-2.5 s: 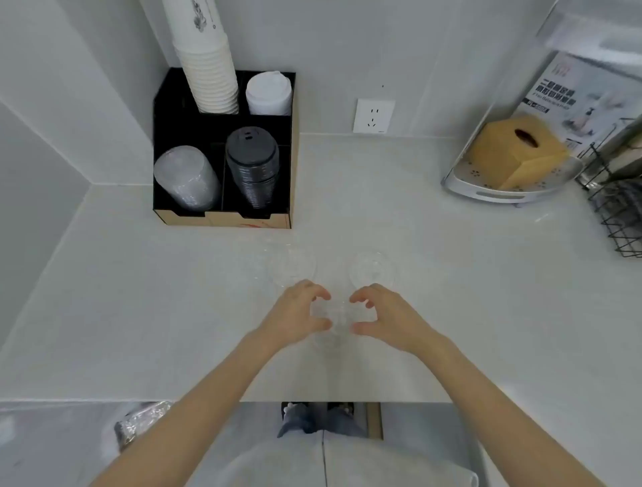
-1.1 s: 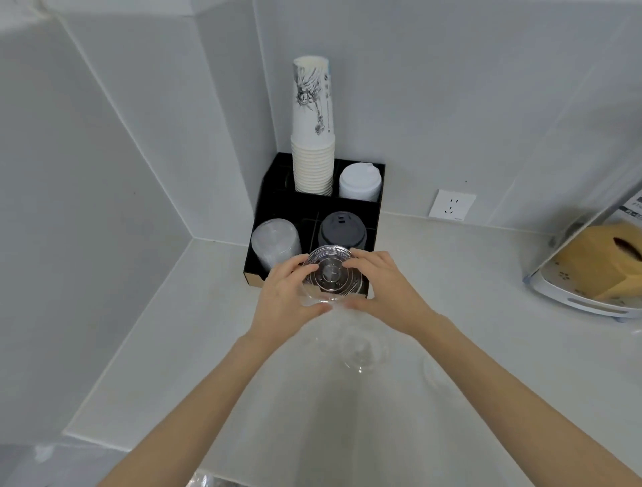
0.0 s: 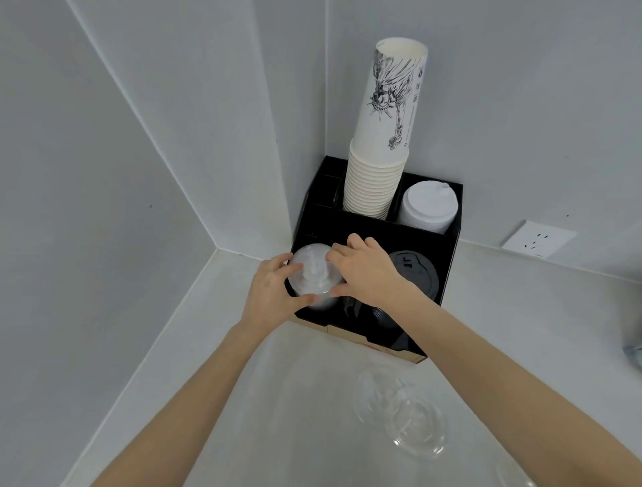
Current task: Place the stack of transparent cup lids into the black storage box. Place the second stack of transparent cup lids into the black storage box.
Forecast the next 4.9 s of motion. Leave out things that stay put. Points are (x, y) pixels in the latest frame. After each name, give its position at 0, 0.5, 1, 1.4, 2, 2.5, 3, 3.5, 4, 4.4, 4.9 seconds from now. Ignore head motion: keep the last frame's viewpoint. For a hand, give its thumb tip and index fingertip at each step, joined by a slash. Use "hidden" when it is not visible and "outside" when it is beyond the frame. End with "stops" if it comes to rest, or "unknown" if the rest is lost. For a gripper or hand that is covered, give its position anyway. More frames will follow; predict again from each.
transparent cup lid stack: (380, 395) (380, 395) (380, 395) (410, 418) (414, 419) (396, 408) (394, 386) (333, 280) (314, 268) (321, 269) (320, 271)
left hand: (314, 299)/(301, 266) (327, 302)/(312, 267) (396, 415)/(392, 380) (401, 460)/(398, 405) (410, 449)/(407, 407) (395, 436)/(374, 384) (393, 429)/(377, 366) (343, 321)/(315, 268) (320, 292)/(299, 252) (325, 294)/(309, 261) (322, 296)/(306, 257)
right hand: (329, 287)/(330, 255) (345, 284)/(346, 252) (434, 394)/(432, 376) (425, 469)/(431, 407) (414, 461)/(424, 406) (403, 436)/(418, 387) (405, 420)/(418, 371) (348, 306)/(361, 255) (325, 284)/(329, 254) (336, 287)/(343, 267) (344, 280)/(346, 259)

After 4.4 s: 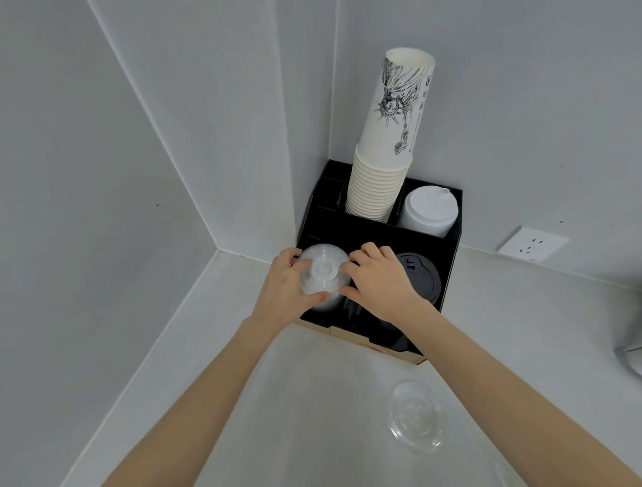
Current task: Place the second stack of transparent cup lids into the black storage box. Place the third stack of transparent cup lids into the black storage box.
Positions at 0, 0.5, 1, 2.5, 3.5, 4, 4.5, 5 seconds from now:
transparent cup lid stack: (415, 416) (415, 416) (415, 416) (371, 339) (322, 268) stops
left hand: (329, 295)/(313, 262) (326, 297)/(310, 258) (390, 370)/(384, 332) (373, 383)/(352, 337) (321, 290)/(306, 262) (324, 291)/(307, 265) (389, 324)/(376, 287) (516, 459)/(501, 421)
right hand: (340, 287)/(346, 268) (349, 281)/(350, 260) (424, 349)/(420, 338) (382, 379)/(394, 335) (335, 285)/(343, 259) (340, 283)/(340, 254) (428, 305)/(429, 274) (562, 456)/(562, 421)

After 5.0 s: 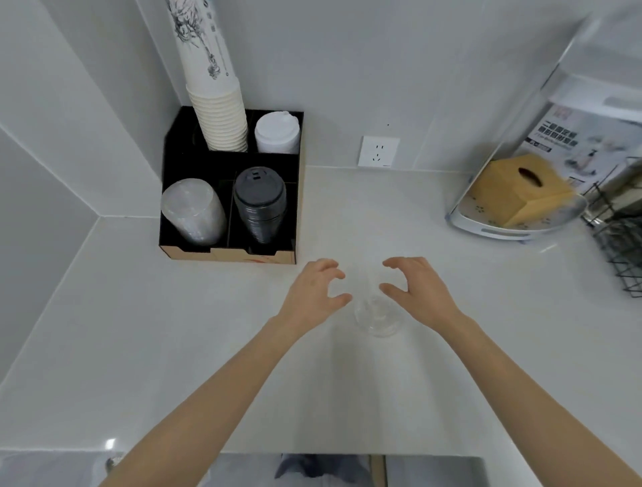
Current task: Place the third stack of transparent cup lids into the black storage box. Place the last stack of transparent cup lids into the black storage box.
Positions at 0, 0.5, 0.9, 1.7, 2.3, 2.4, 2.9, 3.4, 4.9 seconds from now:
transparent cup lid stack: (379, 314) (379, 312) (377, 306) (269, 247) (222, 242) (219, 242) (200, 239) (194, 230) (189, 200)
left hand: (350, 294)/(343, 275) (375, 336)/(365, 303) (375, 330)/(365, 298) (267, 280)/(255, 241) (207, 249)/(206, 248) (206, 249)/(206, 251) (183, 239)/(189, 235) (174, 227)/(173, 214) (183, 218)/(173, 195)
right hand: (382, 283)/(383, 261) (388, 341)/(395, 303) (386, 333)/(392, 301) (279, 277)/(283, 241) (226, 259)/(239, 212) (226, 267)/(238, 208) (215, 263)/(215, 214) (193, 264)/(196, 205) (196, 215)/(201, 186)

